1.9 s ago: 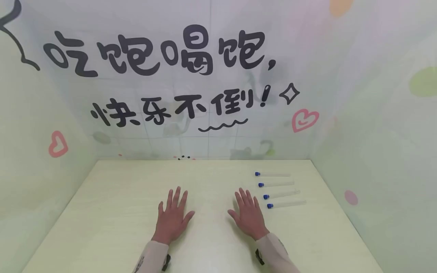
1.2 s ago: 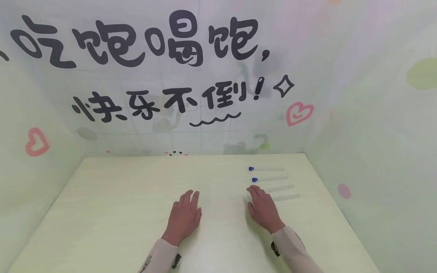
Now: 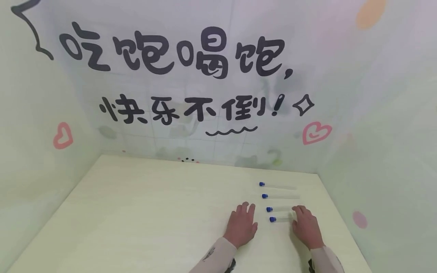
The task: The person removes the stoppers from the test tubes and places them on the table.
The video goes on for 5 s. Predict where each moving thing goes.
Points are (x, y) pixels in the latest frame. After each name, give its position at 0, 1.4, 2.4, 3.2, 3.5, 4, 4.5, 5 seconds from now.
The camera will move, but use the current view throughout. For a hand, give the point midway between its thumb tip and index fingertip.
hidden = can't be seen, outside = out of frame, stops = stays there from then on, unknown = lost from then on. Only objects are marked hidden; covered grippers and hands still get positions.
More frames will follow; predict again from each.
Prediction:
clear test tube: (291, 219) (288, 224) (273, 225) (265, 226) (264, 225) (260, 226) (257, 227) (254, 228)
blue stopper: (272, 219) (270, 225) (252, 224) (245, 224) (243, 224) (241, 224) (237, 226) (234, 226)
left hand: (249, 213) (253, 221) (243, 223) (239, 224) (237, 224) (233, 226) (228, 225) (225, 226)
right hand: (288, 215) (284, 223) (268, 226) (261, 225) (260, 226) (257, 227) (254, 226) (252, 226)

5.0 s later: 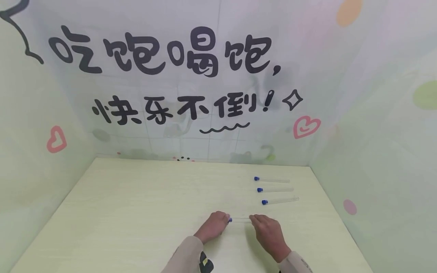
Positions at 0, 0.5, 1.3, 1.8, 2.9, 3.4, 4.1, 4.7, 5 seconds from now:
clear test tube: (249, 220) (251, 220) (248, 220) (247, 220) (263, 222) (276, 226) stops
blue stopper: (229, 220) (232, 219) (229, 218) (228, 220) (196, 216) (171, 222) (165, 224) stops
left hand: (221, 220) (226, 220) (222, 219) (221, 222) (192, 216) (167, 223) (163, 226) (165, 224) (168, 219)
right hand: (247, 219) (248, 220) (245, 221) (245, 220) (262, 224) (273, 228) (272, 230) (269, 228) (266, 223)

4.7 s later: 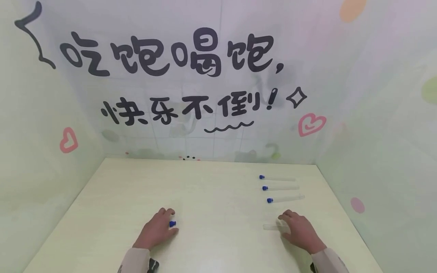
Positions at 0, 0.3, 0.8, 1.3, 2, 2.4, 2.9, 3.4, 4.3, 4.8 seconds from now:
clear test tube: (288, 199) (288, 199) (288, 199) (288, 199) (288, 199) (288, 199) (286, 200) (282, 199) (265, 202) (259, 209)
blue stopper: (270, 200) (270, 200) (270, 200) (270, 200) (270, 200) (270, 200) (269, 202) (265, 200) (246, 203) (239, 209)
left hand: (171, 222) (174, 217) (191, 197) (217, 189) (237, 191) (242, 194) (242, 198) (240, 199) (236, 201) (233, 209)
right hand: (274, 226) (271, 221) (274, 204) (279, 198) (280, 194) (281, 195) (279, 201) (275, 200) (258, 204) (252, 209)

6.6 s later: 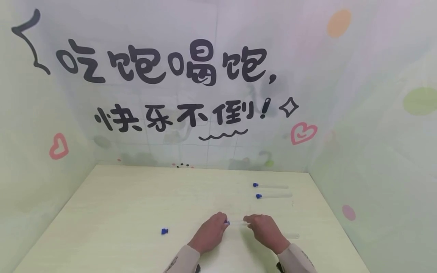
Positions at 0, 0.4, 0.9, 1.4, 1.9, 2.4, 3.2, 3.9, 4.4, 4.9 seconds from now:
clear test tube: (246, 223) (244, 219) (249, 215) (263, 207) (270, 210) (272, 216) (275, 221) stops
blue stopper: (226, 223) (223, 218) (217, 212) (201, 204) (185, 202) (172, 208) (168, 217) hidden hidden (169, 219)
left hand: (221, 224) (220, 217) (213, 212) (197, 204) (181, 202) (169, 209) (164, 217) (169, 207) (179, 201) (208, 199)
right hand: (241, 223) (239, 219) (244, 215) (256, 208) (265, 211) (266, 216) (269, 222) (268, 212) (268, 209) (272, 197)

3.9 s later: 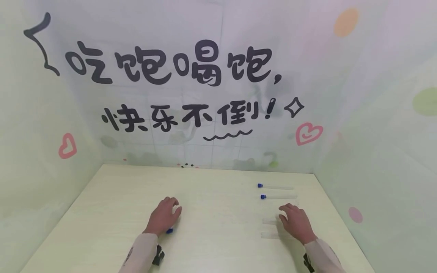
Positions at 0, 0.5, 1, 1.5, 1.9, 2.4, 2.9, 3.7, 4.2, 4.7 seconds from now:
clear test tube: (281, 197) (281, 197) (281, 197) (281, 197) (281, 197) (281, 197) (278, 197) (268, 203) (262, 205) (256, 210)
blue stopper: (263, 196) (263, 196) (263, 196) (263, 196) (263, 196) (263, 196) (261, 197) (250, 202) (243, 204) (236, 210)
left hand: (174, 206) (184, 201) (213, 199) (236, 196) (242, 196) (245, 199) (241, 200) (236, 201) (234, 207) (231, 212)
right hand: (273, 212) (273, 210) (276, 198) (277, 193) (274, 191) (272, 195) (273, 198) (262, 205) (257, 206) (252, 210)

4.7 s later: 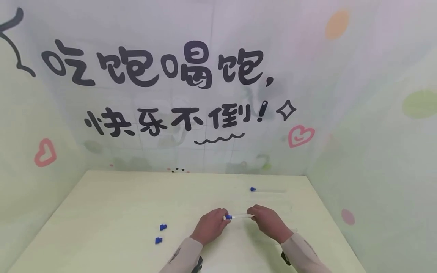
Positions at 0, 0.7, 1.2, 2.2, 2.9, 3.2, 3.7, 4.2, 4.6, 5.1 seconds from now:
clear test tube: (249, 216) (244, 219) (245, 219) (244, 220) (244, 220) (244, 219) (245, 215) (257, 210) (267, 210) (271, 214)
blue stopper: (228, 217) (225, 217) (226, 218) (225, 220) (224, 220) (223, 217) (216, 212) (193, 202) (177, 205) (168, 210)
left hand: (223, 218) (219, 218) (220, 220) (218, 220) (218, 221) (220, 218) (211, 212) (189, 204) (174, 206) (165, 211)
right hand: (245, 216) (240, 218) (240, 219) (239, 220) (238, 219) (239, 219) (240, 215) (250, 211) (262, 210) (266, 214)

